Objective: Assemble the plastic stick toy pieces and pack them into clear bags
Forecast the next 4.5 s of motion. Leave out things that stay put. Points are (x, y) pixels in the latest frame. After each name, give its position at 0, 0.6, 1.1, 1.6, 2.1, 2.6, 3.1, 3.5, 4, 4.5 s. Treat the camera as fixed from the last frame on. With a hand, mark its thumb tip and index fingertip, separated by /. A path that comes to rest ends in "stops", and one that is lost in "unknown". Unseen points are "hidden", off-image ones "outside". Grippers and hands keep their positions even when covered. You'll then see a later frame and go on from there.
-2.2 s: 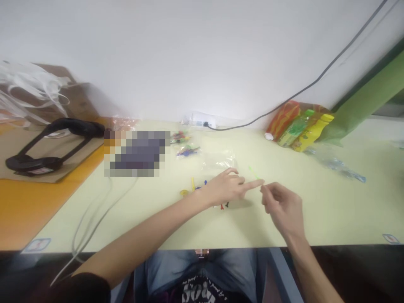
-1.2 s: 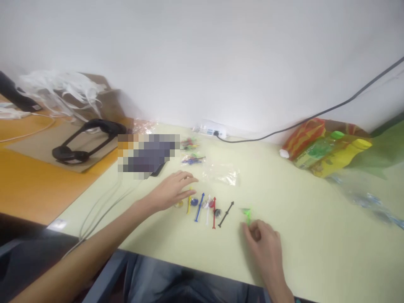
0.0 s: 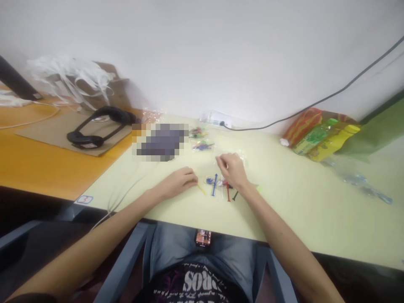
yellow plastic stick: (201, 189) (211, 171) (219, 158) (219, 157) (223, 152) (224, 153) (228, 152) (233, 156) (228, 156) (228, 156)
yellow suction cup piece: hidden hidden hidden hidden (214, 158) (219, 164) (216, 161) (214, 157) (218, 161) (218, 160)
left hand: (198, 183)/(198, 184) (217, 161)/(218, 164) (212, 157)/(213, 156) (210, 161)/(210, 159) (213, 160)/(214, 158) (218, 165)/(221, 165) (218, 164)/(217, 160) (217, 161)/(216, 155) (218, 165)/(218, 159) (219, 166)/(217, 159)
right hand: (218, 158)/(223, 168) (221, 164)/(220, 167) (226, 161)/(222, 161) (227, 162)/(225, 160) (232, 158)/(227, 159) (230, 162)/(224, 155) (235, 159)/(230, 154) (232, 159)/(227, 158) (229, 159)/(223, 158) (223, 160)/(225, 162)

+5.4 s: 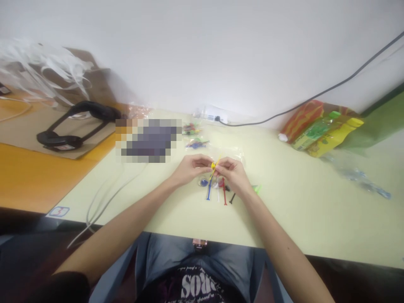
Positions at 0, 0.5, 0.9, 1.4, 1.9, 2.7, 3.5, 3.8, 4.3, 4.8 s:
yellow plastic stick: (212, 172) (212, 172) (200, 160) (194, 179) (194, 181) hidden (195, 184) stops
yellow suction cup piece: (213, 166) (213, 167) (200, 158) (197, 174) (196, 175) hidden (197, 175) stops
blue plastic stick: (209, 189) (209, 189) (209, 189) (209, 189) (209, 189) (211, 191) (203, 189) (200, 184) (223, 164) (224, 159)
blue suction cup piece: (204, 183) (204, 183) (204, 183) (204, 183) (204, 183) (204, 181) (206, 158) (210, 152) (211, 168) (212, 172)
left hand: (214, 171)/(214, 164) (213, 172)/(213, 165) (201, 165)/(201, 159) (195, 178)/(197, 174) (197, 181)/(201, 172) (208, 190)/(211, 183) (206, 163)/(206, 157) (211, 157)/(210, 152) (212, 167)/(214, 165) (212, 173)/(216, 171)
right hand: (215, 167)/(217, 167) (213, 168)/(217, 170) (211, 170)/(216, 171) (207, 190)/(209, 183) (219, 188)/(215, 186) (213, 188)/(210, 185) (207, 186)/(204, 188) (206, 179)/(201, 182) (224, 160)/(221, 162) (226, 158)/(229, 150)

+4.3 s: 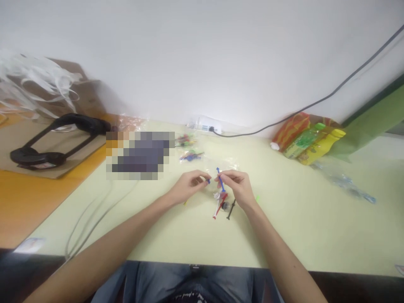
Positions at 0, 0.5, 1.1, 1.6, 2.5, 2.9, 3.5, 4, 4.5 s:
blue plastic stick: (221, 180) (222, 174) (221, 180) (218, 185) (206, 198) (205, 200) (203, 205) stops
blue suction cup piece: (208, 181) (209, 185) (211, 181) (213, 183) (202, 193) (201, 194) hidden hidden (200, 196)
white suction cup piece: (215, 195) (215, 195) (215, 195) hidden hidden (215, 192) (210, 187) (208, 179) (206, 181)
left hand: (209, 183)/(211, 180) (210, 188)/(213, 186) (210, 183)/(212, 178) (212, 186)/(214, 181) (206, 198)/(206, 194) (205, 199)/(205, 195) (209, 192)/(214, 189) (207, 185)/(208, 184) (207, 186)/(205, 182)
right hand: (221, 176)/(218, 177) (223, 173)/(226, 164) (219, 181)/(219, 181) (214, 183)/(217, 181) (212, 199)/(213, 192) (214, 196)/(213, 193) (211, 193)/(214, 176) (220, 191)/(218, 195) (221, 196)/(219, 204)

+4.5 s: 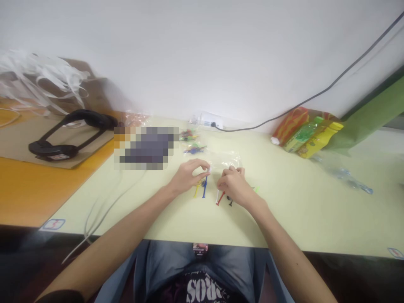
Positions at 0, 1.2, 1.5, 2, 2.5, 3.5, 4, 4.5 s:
white plastic stick: (218, 190) (211, 166) (212, 171) (212, 175) (211, 176) (210, 183) (211, 177) (215, 186)
white suction cup piece: (209, 171) (206, 162) (210, 168) (211, 171) (211, 174) (212, 178) (213, 171) (215, 181)
left hand: (209, 174)/(208, 171) (208, 168)/(206, 159) (212, 172)/(211, 165) (210, 175)/(211, 171) (211, 177)/(213, 173) (212, 182)/(212, 179) (211, 176)/(212, 171) (213, 183)/(217, 180)
right hand: (223, 185)/(221, 191) (213, 170)/(213, 169) (212, 176)/(215, 174) (213, 180)/(214, 178) (215, 176)/(215, 175) (212, 180)/(215, 181) (222, 170)/(224, 167) (239, 162)/(241, 168)

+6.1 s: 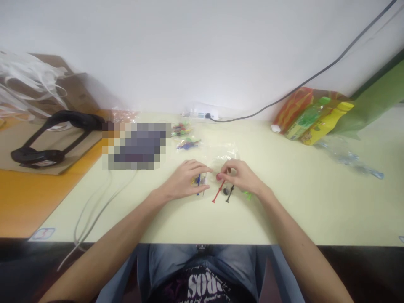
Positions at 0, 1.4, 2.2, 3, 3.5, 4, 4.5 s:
red plastic stick: (218, 191) (217, 193) (218, 174) (207, 181) stops
red suction cup piece: (219, 177) (204, 171) (205, 171) (211, 175) stops
left hand: (208, 187)/(214, 175) (205, 176)/(212, 170) (207, 176)/(209, 171) (210, 179)/(212, 173) stops
right hand: (219, 177)/(221, 179) (219, 188)/(220, 191) (222, 172)/(220, 174) (213, 177)/(214, 177) stops

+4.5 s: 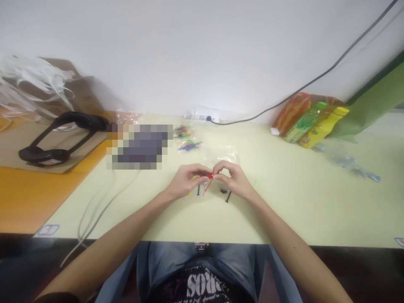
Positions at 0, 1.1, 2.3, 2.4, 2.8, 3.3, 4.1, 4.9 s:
black suction cup piece: (223, 191) (223, 191) (223, 191) (223, 191) (223, 191) (223, 190) (223, 169) (216, 173)
left hand: (210, 179)/(211, 175) (214, 186)/(215, 181) (213, 186)/(215, 180) (213, 186)/(215, 181) (213, 189)/(216, 183) (211, 190)/(216, 184) (226, 175)/(231, 167) (220, 179)/(222, 169)
right hand: (212, 175)/(215, 177) (229, 158)/(228, 158) (226, 160)/(226, 164) (225, 161)/(225, 164) (224, 164)/(225, 167) (223, 197)/(222, 192) (228, 169)/(228, 163) (230, 188)/(230, 186)

